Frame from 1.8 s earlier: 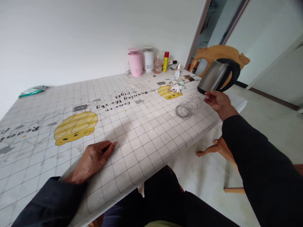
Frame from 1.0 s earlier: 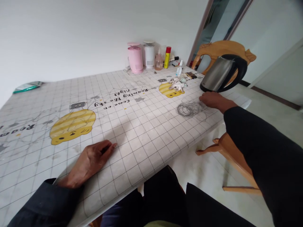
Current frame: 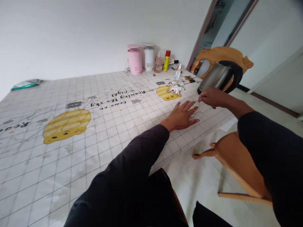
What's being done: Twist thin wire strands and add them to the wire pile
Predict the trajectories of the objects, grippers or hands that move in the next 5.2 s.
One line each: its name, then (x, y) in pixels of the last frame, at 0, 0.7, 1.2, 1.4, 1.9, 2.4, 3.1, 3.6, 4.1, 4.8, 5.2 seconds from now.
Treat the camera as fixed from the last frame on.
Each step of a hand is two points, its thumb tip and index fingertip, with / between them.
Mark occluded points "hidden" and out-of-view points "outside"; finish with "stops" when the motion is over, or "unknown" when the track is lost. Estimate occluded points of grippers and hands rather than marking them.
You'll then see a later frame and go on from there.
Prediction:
thin wire strand: (198, 103) (208, 101) (130, 110) (113, 113) (106, 112) (109, 119) (108, 126) (109, 128) (107, 127) (113, 119) (107, 122)
left hand: (197, 120)/(197, 107) (203, 116)/(198, 107) (127, 106)/(128, 110) (109, 115)/(111, 117) (93, 116)/(97, 117) (100, 117)/(105, 119) (108, 127)/(110, 137) (110, 129)/(113, 135) (105, 130)/(106, 137) (99, 124)/(104, 124) (99, 125)/(104, 126)
right hand: (203, 99)/(199, 103) (212, 83)/(207, 83) (131, 102)/(132, 104) (113, 110)/(117, 110) (115, 106)/(117, 116) (110, 108)/(113, 121) (108, 125)/(107, 120) (108, 120)/(107, 121) (113, 125)/(107, 125) (118, 105)/(117, 105) (115, 120)/(110, 123)

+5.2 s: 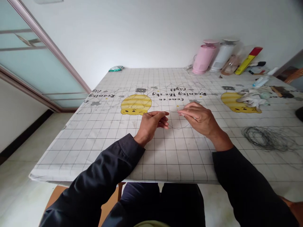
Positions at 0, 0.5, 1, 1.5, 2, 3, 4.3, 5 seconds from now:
thin wire strand: (174, 113) (172, 116) (172, 117) (174, 111) (178, 114) (174, 115) (168, 116) (171, 114)
left hand: (167, 113)/(169, 115) (170, 117)/(171, 121) (170, 116)/(171, 122) (165, 109)/(167, 112) (168, 114)/(169, 117) (165, 107)/(172, 121) (164, 108)/(163, 112) (162, 115)/(169, 115)
right hand: (182, 113)/(175, 115) (174, 117)/(169, 119) (172, 122)/(169, 124) (186, 105)/(183, 112) (193, 100)/(186, 110) (177, 110)/(176, 112) (171, 118)/(172, 123) (176, 118)/(180, 124)

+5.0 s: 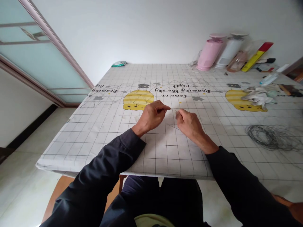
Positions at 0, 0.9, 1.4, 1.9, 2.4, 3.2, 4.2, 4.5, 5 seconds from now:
thin wire strand: (173, 110) (174, 108) (174, 113) (176, 111) (179, 113) (175, 115) (182, 115) (181, 115) (176, 112)
left hand: (164, 111)/(171, 111) (170, 108)/(172, 108) (169, 115)/(172, 120) (175, 110)/(175, 116) (177, 113)/(177, 111) (174, 116)/(168, 119) (180, 113)/(181, 117) (180, 114)/(180, 119) (170, 111)/(172, 114)
right hand: (178, 114)/(182, 121) (179, 112)/(178, 118) (175, 116)/(175, 119) (178, 113)/(177, 116) (187, 108)/(185, 111) (182, 110)/(175, 109) (188, 107)/(183, 109) (186, 108)/(182, 110) (179, 112)/(178, 116)

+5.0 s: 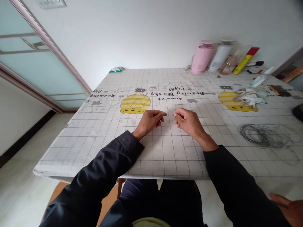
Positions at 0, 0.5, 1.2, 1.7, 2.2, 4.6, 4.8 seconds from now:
left hand: (165, 113)/(167, 117) (164, 113)/(166, 116) (166, 119)/(167, 122) (163, 119)/(164, 124) (162, 117)/(167, 116) (176, 131)/(172, 133) (176, 131)/(172, 133)
right hand: (174, 114)/(173, 118) (173, 114)/(173, 117) (175, 110)/(176, 114) (174, 110)/(174, 113) (175, 111)/(175, 113) outside outside

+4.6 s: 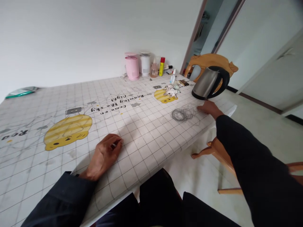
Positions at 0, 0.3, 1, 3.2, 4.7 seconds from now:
thin wire strand: hidden hidden (192, 109) (210, 102) (107, 128)
left hand: (124, 141)/(123, 144) (124, 140)/(122, 144) (125, 142)/(124, 145) (152, 141)/(153, 139) (101, 130)/(103, 130)
right hand: (199, 107)/(202, 108) (199, 106)/(201, 104) (191, 107)/(192, 107) (212, 93)/(210, 98) (111, 128)/(110, 127)

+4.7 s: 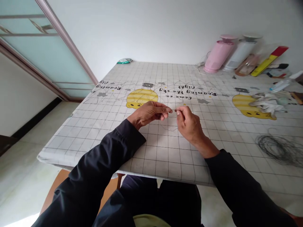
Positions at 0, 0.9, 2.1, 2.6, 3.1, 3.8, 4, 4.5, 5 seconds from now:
thin wire strand: (174, 112) (177, 113) (174, 117) (175, 116) (176, 118) (181, 111) (177, 111) (174, 110) (173, 112)
left hand: (171, 110)/(171, 112) (173, 115)/(175, 113) (172, 117)/(176, 115) (174, 118)/(178, 115) (175, 120)/(179, 117) (176, 114)/(177, 115) (175, 110)/(174, 116) (173, 108)/(172, 114) (172, 108)/(172, 113)
right hand: (177, 113)/(176, 112) (181, 114)/(178, 111) (178, 115)/(175, 120) (177, 117)/(177, 119) (176, 115)/(177, 120) (187, 109)/(185, 107) (186, 112)/(178, 112) (181, 115)/(172, 112) (177, 116)/(170, 118)

